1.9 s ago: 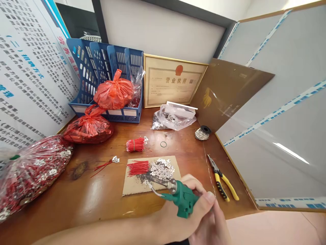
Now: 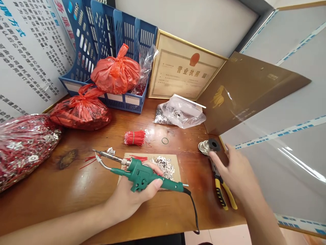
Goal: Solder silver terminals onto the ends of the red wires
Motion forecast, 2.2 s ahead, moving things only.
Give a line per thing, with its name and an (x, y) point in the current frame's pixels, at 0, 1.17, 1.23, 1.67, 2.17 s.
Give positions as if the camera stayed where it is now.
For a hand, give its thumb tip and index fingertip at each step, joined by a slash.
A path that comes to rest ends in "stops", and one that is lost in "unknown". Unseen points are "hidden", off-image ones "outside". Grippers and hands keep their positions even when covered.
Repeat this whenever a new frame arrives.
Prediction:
green soldering gun: (144, 176) (138, 176) (137, 176) (141, 176) (142, 185)
left hand: (158, 178)/(159, 175) (153, 176)/(155, 174) (153, 176)/(155, 174) (157, 175)/(158, 172) (163, 190)/(166, 183)

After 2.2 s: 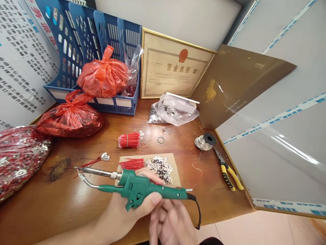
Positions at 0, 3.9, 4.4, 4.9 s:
green soldering gun: (138, 188) hidden hidden (177, 196)
left hand: (159, 191)/(162, 184) (128, 184)/(126, 191) stops

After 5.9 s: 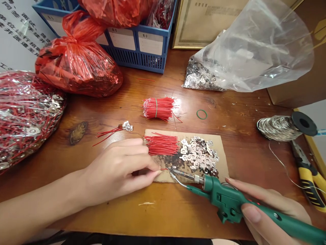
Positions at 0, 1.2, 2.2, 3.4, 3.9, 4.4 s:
short red wire: (162, 170) (162, 169) (163, 169) (164, 168) (150, 171) hidden
silver terminal: (173, 167) (173, 167) (173, 167) (177, 169) (163, 170) (125, 125)
left hand: (156, 167)/(155, 174) (156, 167)/(156, 176) (156, 167)/(156, 175) (158, 165)/(161, 172) (143, 168)/(149, 171) (125, 150)/(129, 134)
right hand: (237, 201)/(230, 182) (239, 198)/(236, 183) (244, 198)/(238, 182) unknown

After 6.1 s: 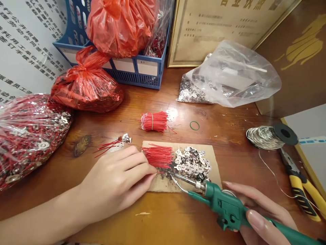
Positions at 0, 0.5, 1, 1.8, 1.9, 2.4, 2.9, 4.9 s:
green soldering gun: hidden hidden (224, 213) (237, 204) (245, 201) (251, 194) (250, 195) hidden
short red wire: (157, 173) (160, 182) (159, 183) hidden hidden hidden hidden hidden
left hand: (152, 171)/(154, 175) (154, 177)/(150, 189) (152, 178)/(148, 191) (145, 159)/(152, 159) (147, 156)/(155, 152) (184, 171)/(177, 169) (174, 175)/(175, 174) (155, 175)/(152, 179)

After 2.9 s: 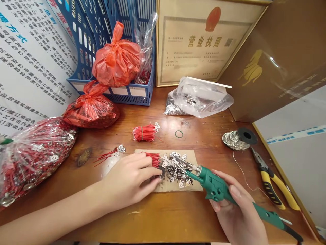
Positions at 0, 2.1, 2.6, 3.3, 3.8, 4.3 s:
green soldering gun: (216, 186) hidden hidden (207, 205) (205, 206) (204, 207)
left hand: (159, 176)/(161, 175) (144, 177)/(143, 181) (144, 175)/(146, 177) (145, 175)/(148, 178) (144, 178)/(144, 184) (146, 178)/(146, 183)

